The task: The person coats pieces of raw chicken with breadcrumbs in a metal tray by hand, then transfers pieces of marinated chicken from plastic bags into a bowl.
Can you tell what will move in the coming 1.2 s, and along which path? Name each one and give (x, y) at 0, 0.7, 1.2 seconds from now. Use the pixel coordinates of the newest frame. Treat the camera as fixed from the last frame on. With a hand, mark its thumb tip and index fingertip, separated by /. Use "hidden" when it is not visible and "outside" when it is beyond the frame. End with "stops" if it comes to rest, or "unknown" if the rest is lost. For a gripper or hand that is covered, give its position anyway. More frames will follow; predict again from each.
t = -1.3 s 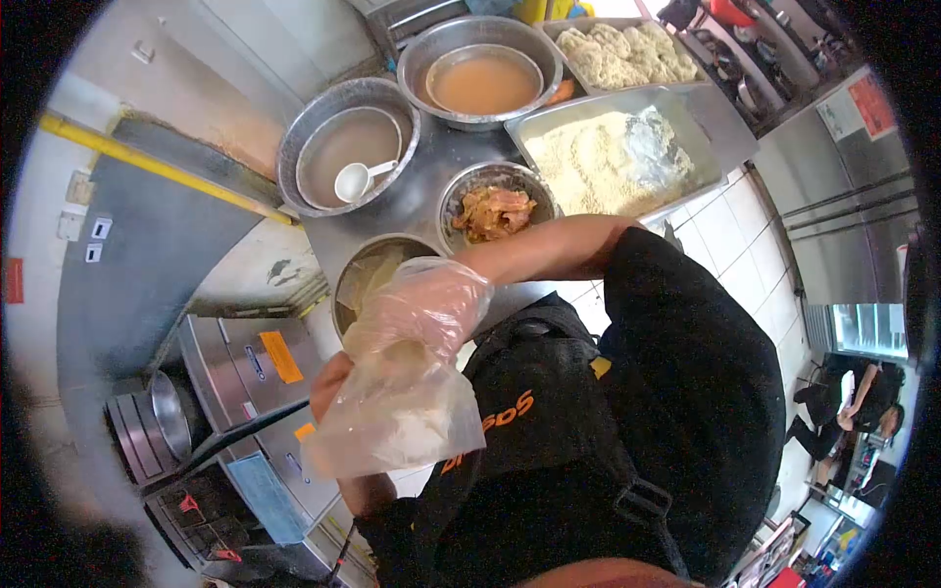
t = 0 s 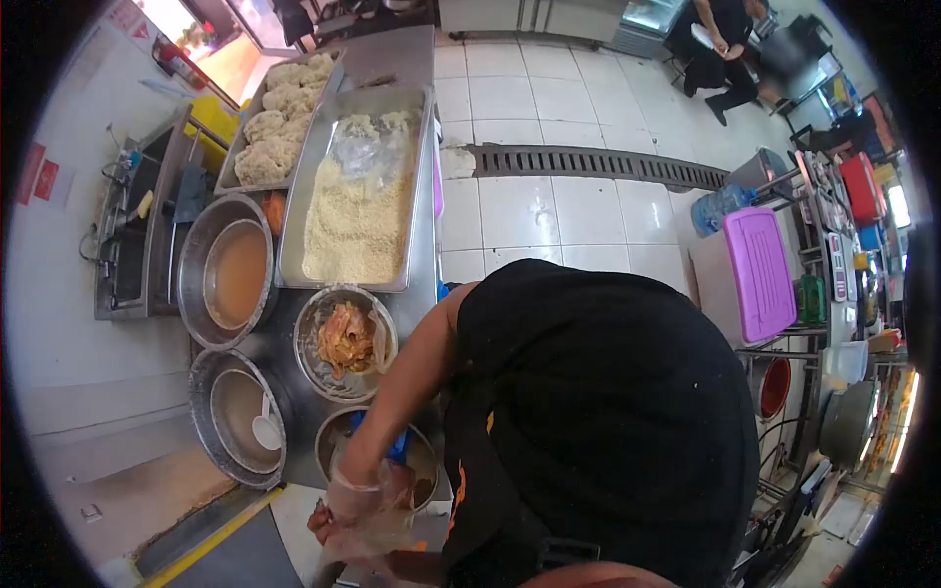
clear plastic bag: (368, 535) (369, 503) (367, 492)
right hand: (344, 532)/(334, 518) (348, 525)/(339, 518) (366, 491)/(358, 490)

